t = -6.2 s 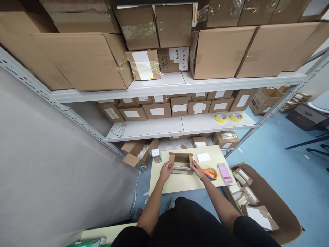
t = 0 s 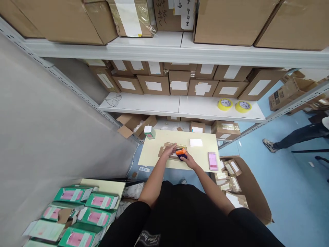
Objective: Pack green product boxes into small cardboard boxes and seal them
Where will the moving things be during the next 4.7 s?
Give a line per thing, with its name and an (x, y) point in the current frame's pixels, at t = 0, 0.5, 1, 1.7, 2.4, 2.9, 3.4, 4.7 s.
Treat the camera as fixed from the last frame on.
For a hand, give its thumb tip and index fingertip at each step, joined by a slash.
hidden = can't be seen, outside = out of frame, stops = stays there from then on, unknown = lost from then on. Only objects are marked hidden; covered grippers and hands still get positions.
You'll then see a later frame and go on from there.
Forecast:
orange tape dispenser: (181, 153) (180, 154) (181, 152) (180, 153) (175, 149) (172, 148) (171, 148) (168, 149)
left hand: (177, 143)/(177, 148) (179, 144)/(176, 145) (176, 143)/(173, 141) (170, 141)/(167, 137) (162, 145)/(159, 143) (160, 147)/(157, 146) (159, 148)/(157, 148) (165, 148)/(163, 149)
right hand: (181, 157)/(181, 151) (180, 158)/(180, 153) (181, 156)/(181, 150) (179, 156)/(179, 150) (174, 150)/(179, 151) (171, 149)/(177, 149) (170, 149)/(176, 148) (166, 151)/(173, 148)

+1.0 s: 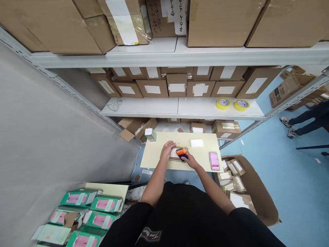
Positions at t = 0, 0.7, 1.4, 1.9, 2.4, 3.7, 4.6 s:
orange tape dispenser: (182, 153) (180, 153) (176, 150) (173, 149) (172, 149) (169, 150) (204, 157)
left hand: (177, 144)/(173, 143) (171, 142)/(168, 138) (163, 146)/(160, 144) (161, 148)/(159, 148) (161, 149)/(159, 149) (166, 150)/(164, 150) (167, 149)/(166, 151)
right hand: (182, 157)/(182, 151) (180, 157)/(180, 151) (174, 151)/(179, 152) (171, 150)/(178, 150) (171, 150)/(177, 149) (167, 152)/(174, 149) (200, 159)/(205, 157)

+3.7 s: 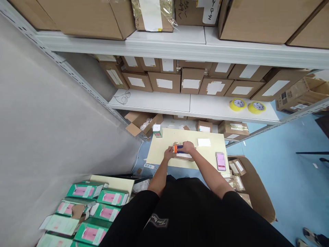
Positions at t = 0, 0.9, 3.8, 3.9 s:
orange tape dispenser: (178, 148) (212, 158) (208, 158) (208, 158)
left hand: (174, 147)/(172, 148) (175, 146)/(174, 148) (172, 155)/(171, 148) (168, 153)/(166, 146)
right hand: (176, 150)/(183, 147) (209, 158)/(214, 157) (197, 160)/(196, 149) (198, 158)/(198, 147)

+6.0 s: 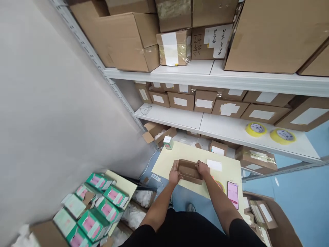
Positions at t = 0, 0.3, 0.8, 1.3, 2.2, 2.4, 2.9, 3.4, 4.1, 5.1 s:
small cardboard box: (189, 172) (182, 179) (135, 241) outside outside outside outside outside (183, 206) (179, 161)
bunch of white filler strips: hidden hidden hidden hidden outside outside outside outside (177, 232) (170, 158)
left hand: (182, 179)/(181, 176) (177, 192)/(174, 188) (142, 246)/(139, 246) outside outside outside outside outside (174, 211)/(174, 207) (174, 167)/(177, 162)
right hand: (197, 167)/(197, 165) (189, 168)/(187, 161) (140, 209)/(137, 201) outside outside outside outside outside (199, 197)/(200, 184) (185, 161)/(188, 153)

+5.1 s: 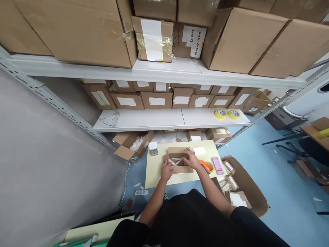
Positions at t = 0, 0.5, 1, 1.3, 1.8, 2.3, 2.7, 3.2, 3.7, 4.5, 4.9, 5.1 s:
small cardboard box: (179, 161) (179, 160) (179, 160) (179, 160) (179, 160) (181, 159) (181, 161) (180, 159) (191, 161) (177, 246) outside outside
green product box: (153, 149) (154, 149) (152, 152) (154, 147) (179, 149) (180, 161) (179, 162) (178, 161) (186, 163) (170, 230) outside outside
left hand: (173, 170)/(172, 163) (154, 155)/(149, 147) (150, 154)/(147, 146) (149, 151)/(148, 142) (170, 155)/(168, 144) (171, 163)/(172, 153) (173, 173)/(173, 162) (173, 168)/(174, 168) (184, 174)/(183, 174) outside outside outside
right hand: (184, 158)/(183, 150) (162, 152)/(162, 145) (152, 158)/(149, 150) (158, 154)/(157, 143) (185, 155)/(186, 143) (190, 158)/(191, 148) (189, 158)/(190, 148) (189, 160)/(190, 150) (198, 162)/(197, 152) (182, 231)/(171, 220) outside outside

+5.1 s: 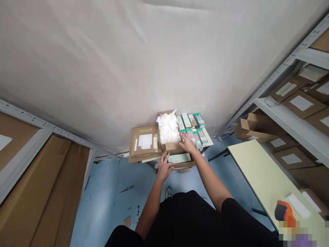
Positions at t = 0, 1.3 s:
small cardboard box: (179, 157) (167, 156)
green product box: (179, 158) (169, 157)
left hand: (172, 168)/(173, 167) (162, 166)/(164, 165)
right hand: (179, 143)/(178, 135) (173, 136)/(172, 135)

